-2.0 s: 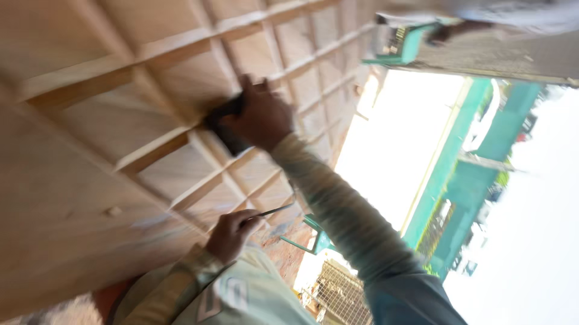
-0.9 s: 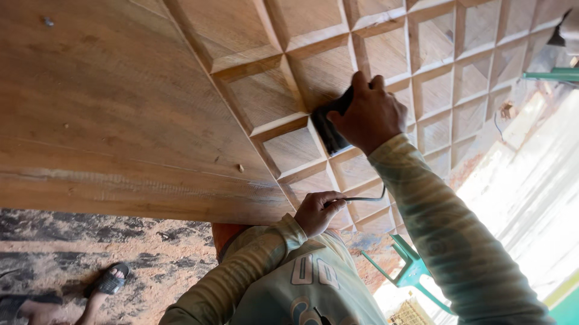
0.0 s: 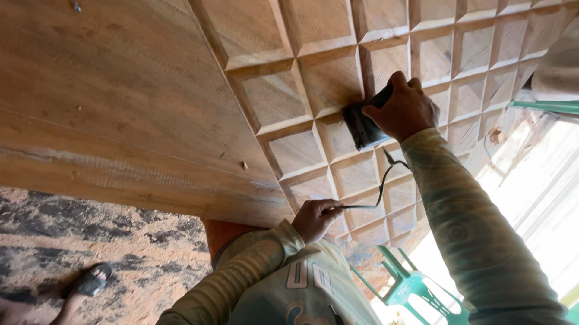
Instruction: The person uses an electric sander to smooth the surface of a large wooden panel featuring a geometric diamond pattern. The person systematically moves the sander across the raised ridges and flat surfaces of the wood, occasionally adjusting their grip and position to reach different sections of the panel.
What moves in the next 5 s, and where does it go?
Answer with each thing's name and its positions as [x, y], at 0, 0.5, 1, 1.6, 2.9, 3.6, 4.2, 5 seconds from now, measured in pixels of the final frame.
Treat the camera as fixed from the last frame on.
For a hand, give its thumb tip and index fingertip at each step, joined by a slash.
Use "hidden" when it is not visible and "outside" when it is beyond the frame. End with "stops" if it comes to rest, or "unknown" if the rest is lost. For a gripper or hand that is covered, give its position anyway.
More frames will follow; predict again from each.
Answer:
black electric palm sander: [369, 117] [355, 127] [376, 119] [367, 121] [366, 123] [354, 123] stops
right hand: [364, 112]/[391, 86] [349, 117]/[375, 92] [376, 110]/[401, 85] [367, 113]/[391, 89] [366, 113]/[391, 90] [349, 110]/[370, 82] [345, 109]/[368, 80] [352, 111]/[376, 89]

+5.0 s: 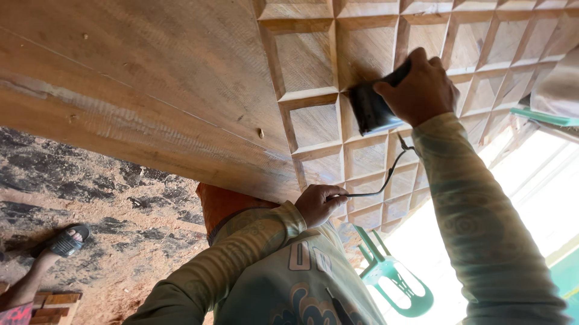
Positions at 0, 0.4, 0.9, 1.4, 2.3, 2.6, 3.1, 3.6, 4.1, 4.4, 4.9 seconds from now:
black electric palm sander: [375, 104] [370, 105] [341, 110] [321, 116] [327, 113] [316, 113] [325, 114] [313, 118] [306, 113] [302, 120] [306, 115]
black sander power cord: [382, 189] [380, 187] [368, 191] [361, 196] [358, 196] [354, 195] [357, 196] [358, 195] [337, 200] [325, 204] [337, 197]
left hand: [346, 199]/[346, 197] [342, 199]/[344, 197] [340, 200]/[341, 196] [332, 204]/[334, 200] [326, 203]/[329, 200] [327, 204]/[329, 201] [328, 204]/[329, 201] [328, 206]/[330, 201] [327, 205]/[327, 200] [326, 208]/[323, 208] [323, 203]/[322, 198]
right hand: [380, 88]/[409, 67] [374, 88]/[403, 64] [345, 96]/[373, 74] [322, 99]/[354, 75] [321, 95]/[355, 69] [317, 98]/[350, 70] [321, 97]/[356, 71] [309, 102]/[343, 74] [305, 96]/[348, 62] [298, 92]/[332, 73] [303, 90]/[335, 63]

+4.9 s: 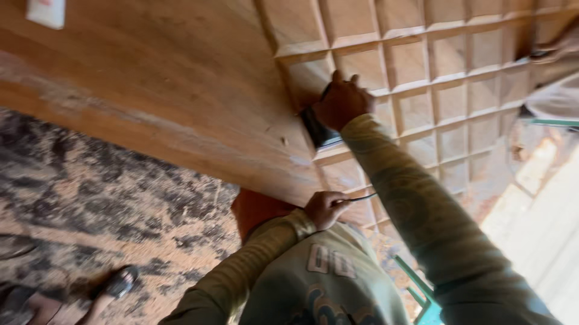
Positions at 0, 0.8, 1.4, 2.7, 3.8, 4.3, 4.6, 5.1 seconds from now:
black electric palm sander: [321, 125] [321, 122] [368, 114] [476, 184] [461, 184] [455, 136] [436, 120] [357, 47]
black sander power cord: [360, 198] [361, 195] [363, 192] [369, 206] [366, 199] [349, 190] [389, 188] [352, 166]
left hand: [348, 203]/[347, 201] [346, 204]/[346, 201] [328, 204]/[327, 200] [319, 222]/[312, 222] [321, 191]/[318, 196] [299, 190]/[293, 192] [244, 113]/[237, 109] [229, 81]/[200, 54]
right hand: [317, 105]/[338, 82] [324, 100]/[339, 79] [367, 116]/[394, 90] [477, 195]/[501, 191] [459, 193]/[480, 182] [456, 150]/[481, 138] [443, 132]/[465, 120] [358, 65]/[392, 51]

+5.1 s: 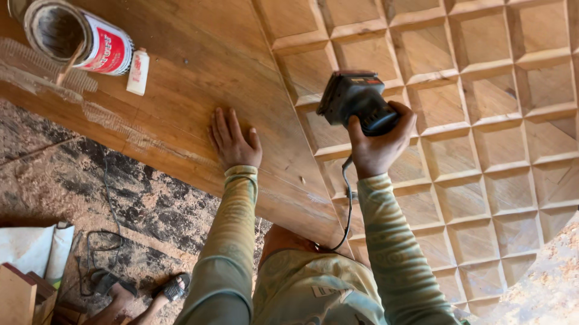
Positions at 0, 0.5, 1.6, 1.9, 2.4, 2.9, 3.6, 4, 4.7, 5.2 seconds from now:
black electric palm sander: [356, 101] [330, 85] [316, 89] [325, 87] [322, 86] [317, 87] [321, 86] [320, 87] [326, 85] [321, 85]
black sander power cord: [349, 212] [327, 226] [322, 232] [323, 228] [324, 226] [321, 227] [325, 224] [326, 224] [331, 219] [329, 223]
right hand: [357, 116]/[391, 103] [323, 99]/[351, 84] [314, 102]/[336, 85] [321, 99]/[343, 82] [319, 100]/[340, 82] [315, 99]/[335, 82] [320, 98]/[341, 80] [319, 102]/[341, 84] [326, 100]/[347, 81] [318, 101]/[340, 82]

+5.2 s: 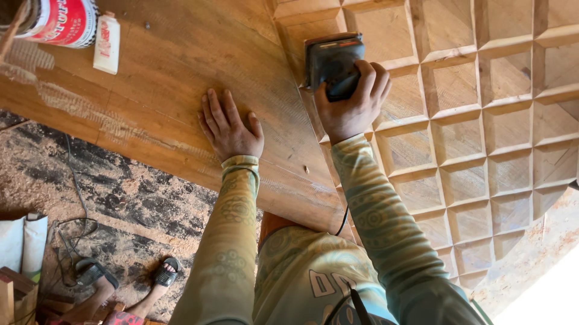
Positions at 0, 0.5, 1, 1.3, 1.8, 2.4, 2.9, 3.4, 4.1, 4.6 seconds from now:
black electric palm sander: [335, 65] [344, 64] [348, 61] [328, 62] [418, 50] [417, 47] [403, 49] [399, 48] [421, 42] [422, 45]
black sander power cord: [344, 221] [345, 215] [347, 207] [348, 223] [373, 184] [386, 183] [390, 185] [388, 186] [389, 180] [387, 180]
left hand: [248, 111]/[224, 89] [249, 110]/[225, 89] [250, 110]/[225, 89] [251, 110]/[225, 88] [312, 94]/[282, 67] [319, 95]/[291, 68] stops
right hand: [330, 83]/[358, 62] [340, 80]/[369, 60] [344, 76]/[373, 57] [320, 83]/[352, 60] [413, 65]/[448, 45] [414, 63]/[447, 41] [397, 63]/[431, 41] [394, 63]/[427, 42] [414, 57]/[448, 35] [417, 61]/[451, 39]

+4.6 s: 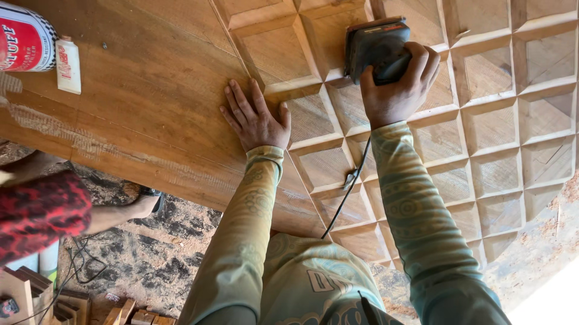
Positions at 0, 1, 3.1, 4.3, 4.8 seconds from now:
black electric palm sander: [377, 51] [390, 49] [345, 61] [422, 35] [437, 33]
black sander power cord: [349, 190] [360, 189] hidden [370, 226] [386, 203]
right hand: [374, 67]/[404, 44] [391, 65]/[421, 43] [307, 76]/[342, 54] [390, 60]/[445, 30] [414, 54]/[459, 29]

